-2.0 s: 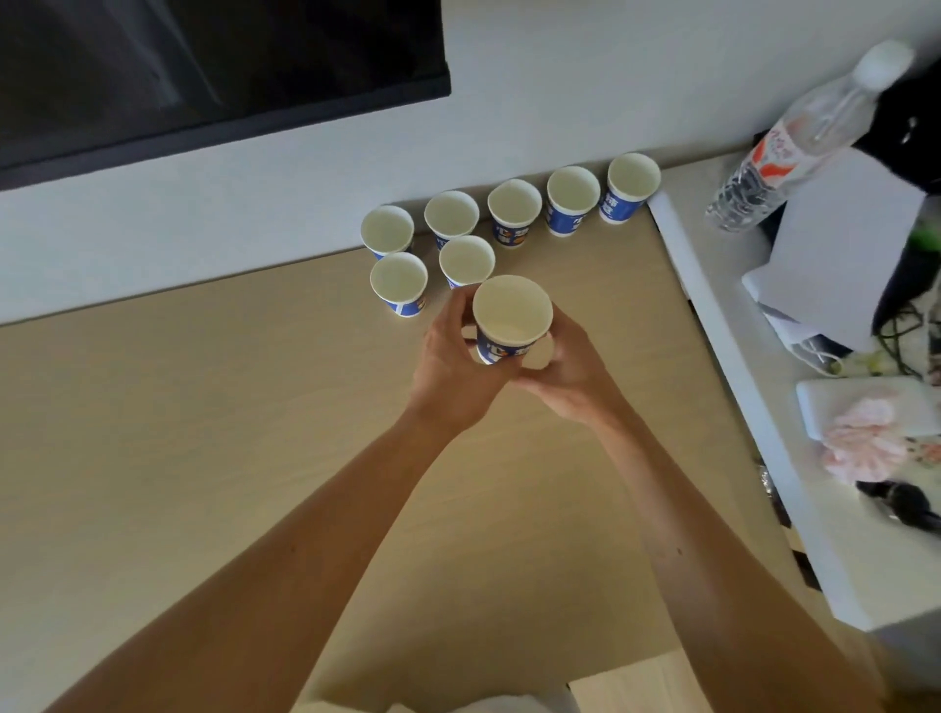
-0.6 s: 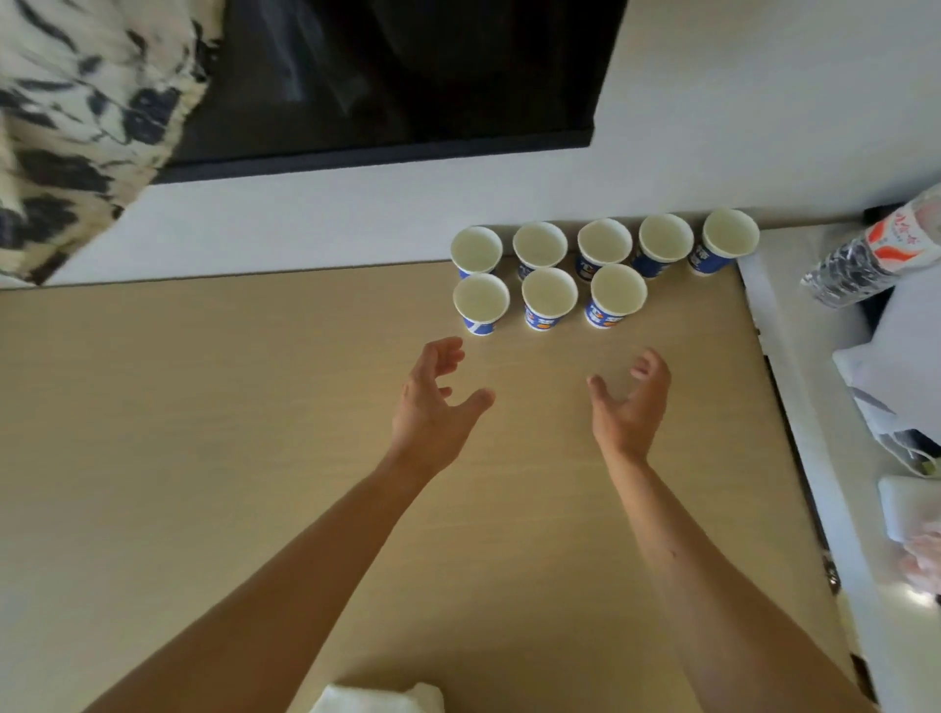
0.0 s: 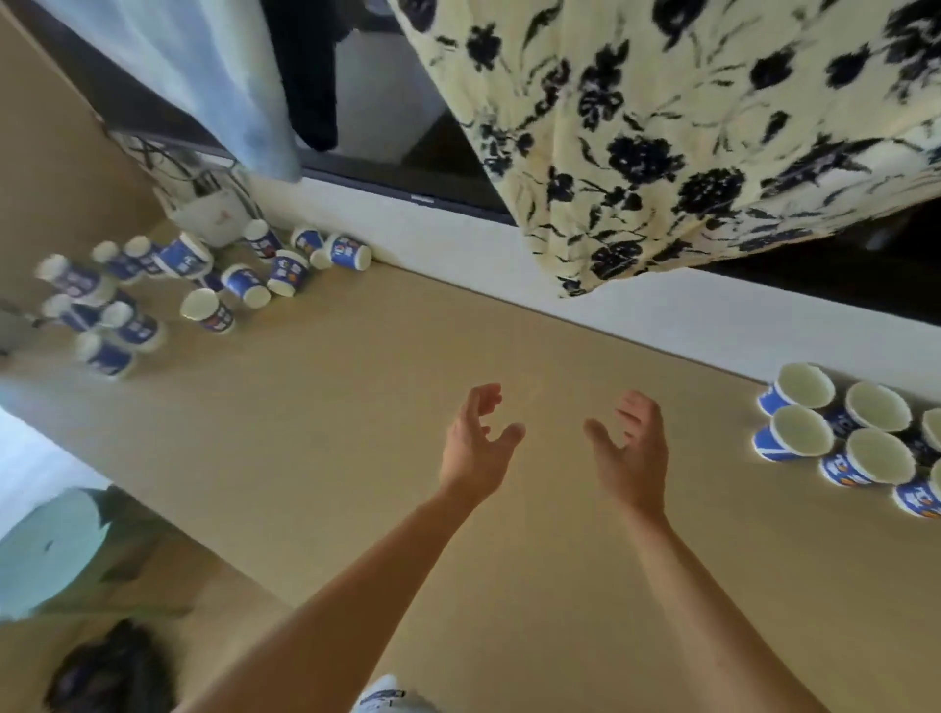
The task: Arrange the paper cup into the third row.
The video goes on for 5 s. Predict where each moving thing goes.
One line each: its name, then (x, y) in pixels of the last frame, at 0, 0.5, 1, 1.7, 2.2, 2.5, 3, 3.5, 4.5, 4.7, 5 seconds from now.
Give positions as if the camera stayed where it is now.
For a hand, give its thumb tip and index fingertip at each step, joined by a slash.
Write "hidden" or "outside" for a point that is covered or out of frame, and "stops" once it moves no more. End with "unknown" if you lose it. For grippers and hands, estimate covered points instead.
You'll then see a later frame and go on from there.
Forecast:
blue and white paper cup: hidden hidden hidden hidden (139, 296) (234, 297) (586, 404) outside outside outside outside
blue and white paper cup: (132, 325) (132, 325) (132, 325) (129, 327) (120, 319) (214, 319) (551, 429) (859, 606) outside outside outside
left hand: (518, 425)/(500, 389) (252, 367)/(232, 344) (111, 347)/(82, 329) (134, 329)/(124, 310) (96, 309)/(135, 310) (204, 312)/(234, 313) (557, 447)/(576, 406) (851, 647)/(853, 565) outside outside outside
right hand: (585, 422)/(625, 396) (331, 366)/(356, 334) (208, 350)/(219, 314) (198, 336)/(205, 298) (104, 308)/(167, 293) (210, 304)/(254, 295) (564, 414)/(588, 383) outside outside outside outside

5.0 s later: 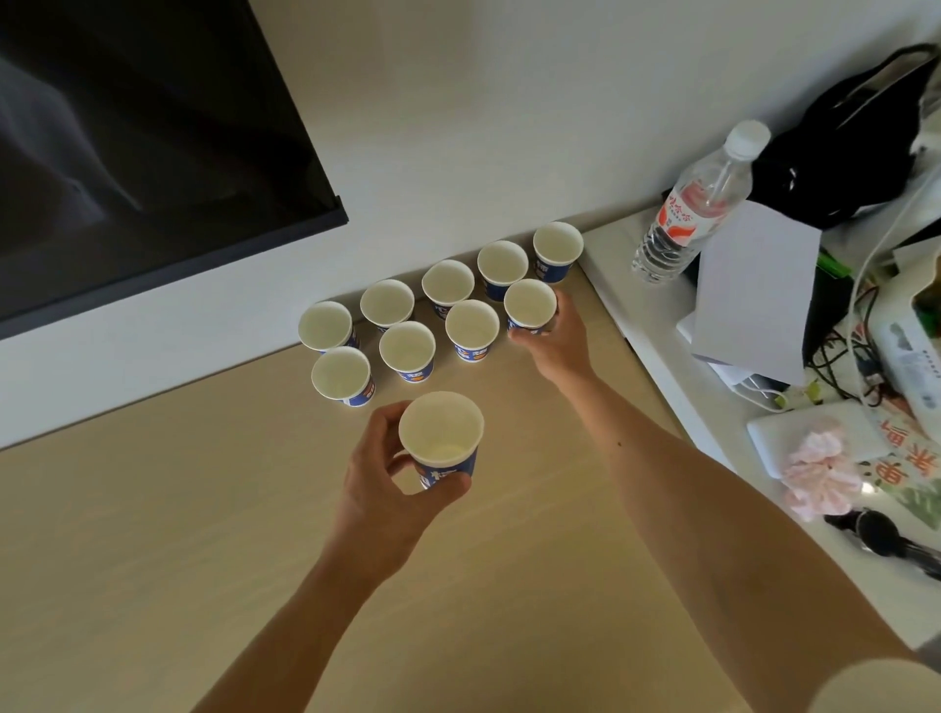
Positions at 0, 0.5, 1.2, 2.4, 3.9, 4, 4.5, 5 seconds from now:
blue and white paper cup: (441, 438) (494, 401) (597, 326) (583, 289) stops
left hand: (467, 484)/(435, 413) (514, 441)/(483, 375) (516, 465)/(482, 403) (406, 464)/(372, 422) outside outside outside outside
right hand: (510, 333)/(534, 297) (515, 445)/(519, 372) (572, 346)/(614, 322) (541, 412)/(577, 386) outside outside outside outside

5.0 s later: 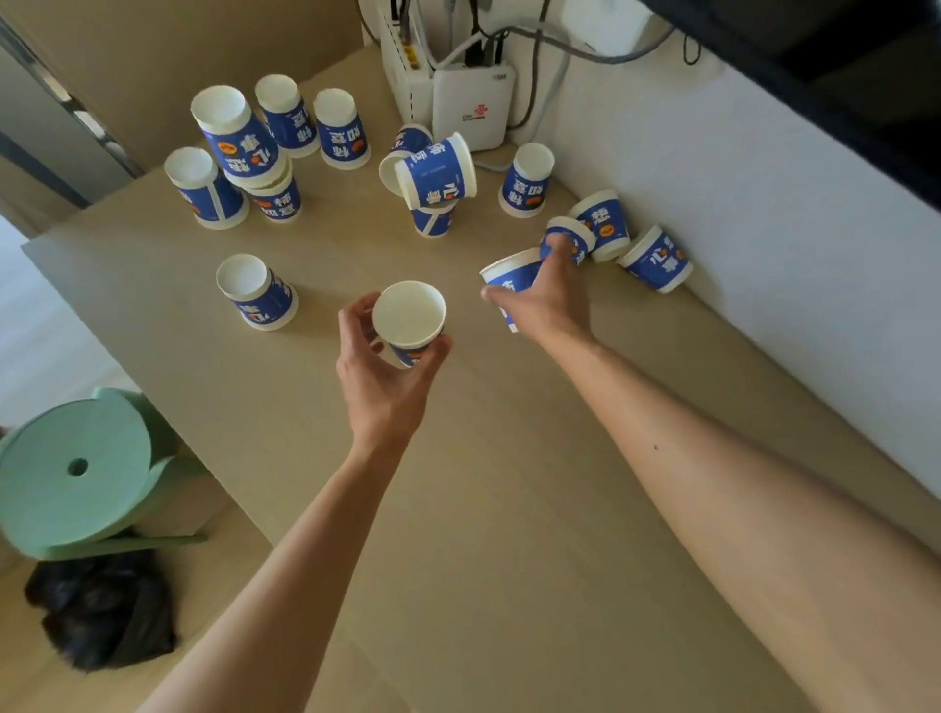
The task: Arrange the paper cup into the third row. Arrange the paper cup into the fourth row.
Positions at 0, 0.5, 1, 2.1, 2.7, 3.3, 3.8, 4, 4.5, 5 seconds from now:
blue and white paper cup: (515, 285) outside outside outside outside stops
blue and white paper cup: (409, 320) (871, 554) outside outside outside outside outside outside outside outside
left hand: (446, 337)/(390, 300) (906, 609)/(860, 510) outside outside outside outside outside outside outside outside
right hand: (485, 288)/(546, 242) (900, 672)/outside outside outside outside outside outside outside outside outside

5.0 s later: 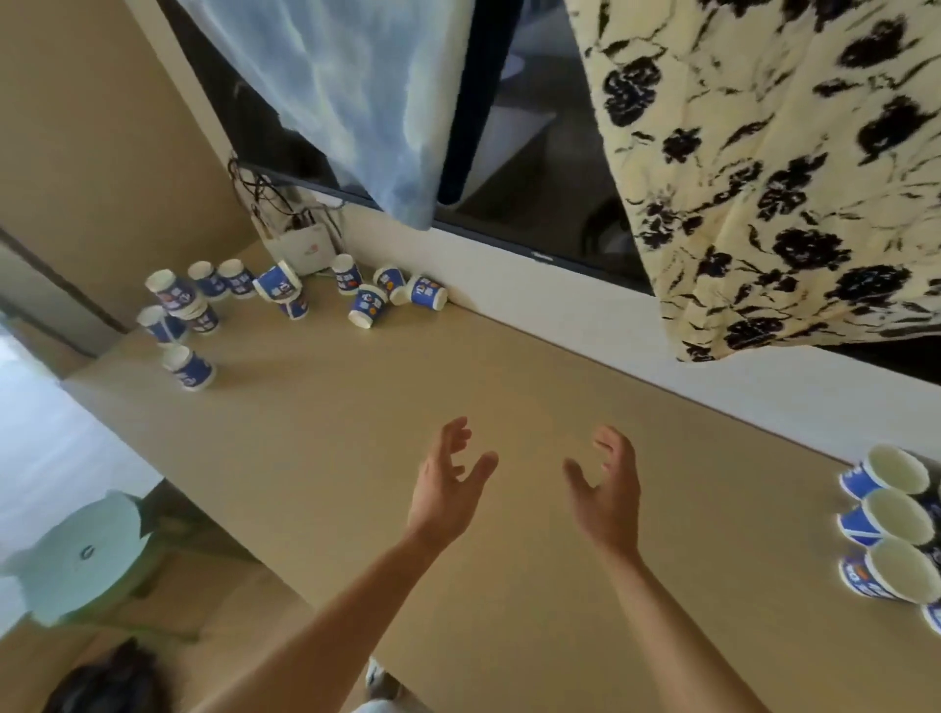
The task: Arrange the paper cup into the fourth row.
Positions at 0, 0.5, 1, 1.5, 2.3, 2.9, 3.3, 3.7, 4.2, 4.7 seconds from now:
blue and white paper cup: (426, 293) (426, 293) (426, 293) (423, 306) (497, 373) (873, 614) outside outside outside outside
blue and white paper cup: (368, 306) (368, 306) (368, 306) (365, 309) (417, 366) (744, 554) outside outside outside outside
left hand: (490, 452)/(466, 419) (338, 378)/(325, 356) (360, 312)/(344, 299) (372, 317)/(350, 303) (430, 393)/(412, 355) (754, 611)/(740, 529) outside outside outside outside
right hand: (565, 463)/(600, 433) (400, 398)/(422, 369) (398, 322)/(414, 286) (413, 320)/(423, 286) (468, 379)/(507, 354) (822, 609)/(916, 611) outside outside outside outside

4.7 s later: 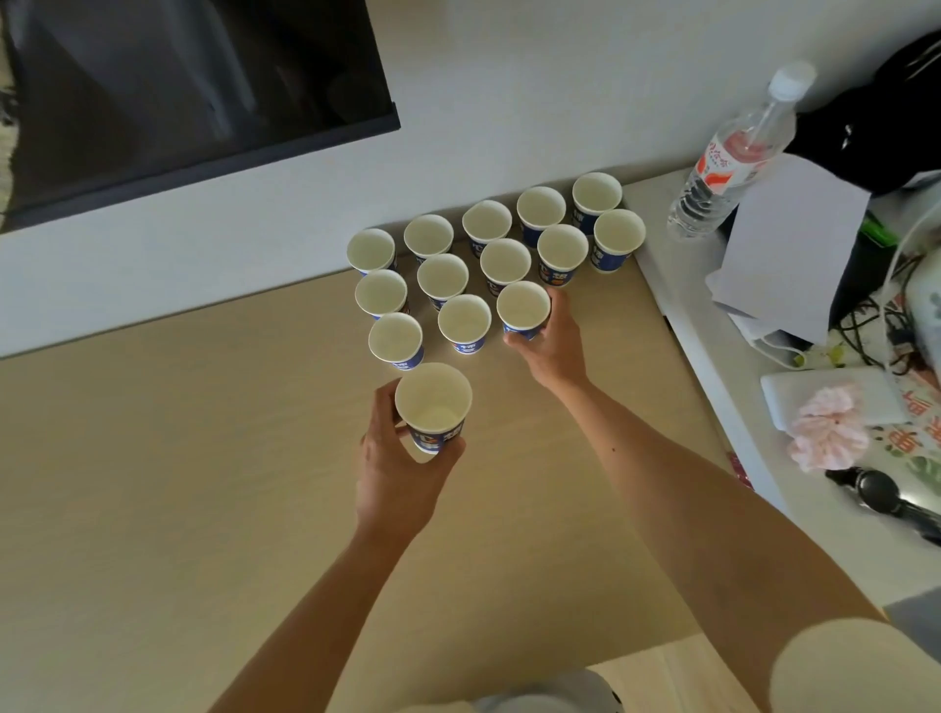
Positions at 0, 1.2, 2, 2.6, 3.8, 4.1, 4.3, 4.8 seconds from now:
blue and white paper cup: (434, 406) (607, 308) (582, 296) stops
left hand: (460, 440)/(417, 387) (526, 404)/(488, 341) (482, 400)/(441, 345) (303, 469)/(239, 425) outside outside outside outside
right hand: (504, 335)/(535, 295) (581, 329)/(612, 305) (564, 333)/(598, 294) (406, 441)/(438, 396) outside outside outside outside

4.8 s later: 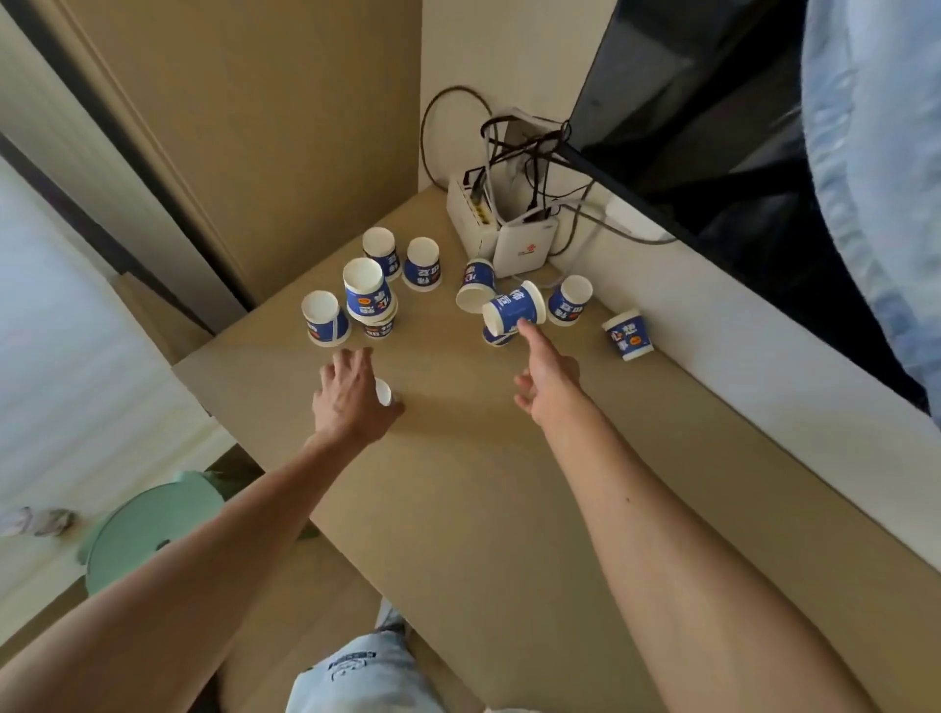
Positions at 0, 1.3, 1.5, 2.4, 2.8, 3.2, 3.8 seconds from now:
blue and white paper cup: (513, 309) (560, 361) (609, 407) outside outside outside outside
blue and white paper cup: (376, 393) (462, 364) (512, 391) outside outside outside outside
left hand: (405, 404)/(367, 353) (458, 366)/(442, 362) (511, 407)/(512, 388) outside outside outside outside
right hand: (517, 319)/(526, 357) (540, 343)/(568, 354) (580, 396)/(616, 392) outside outside outside outside

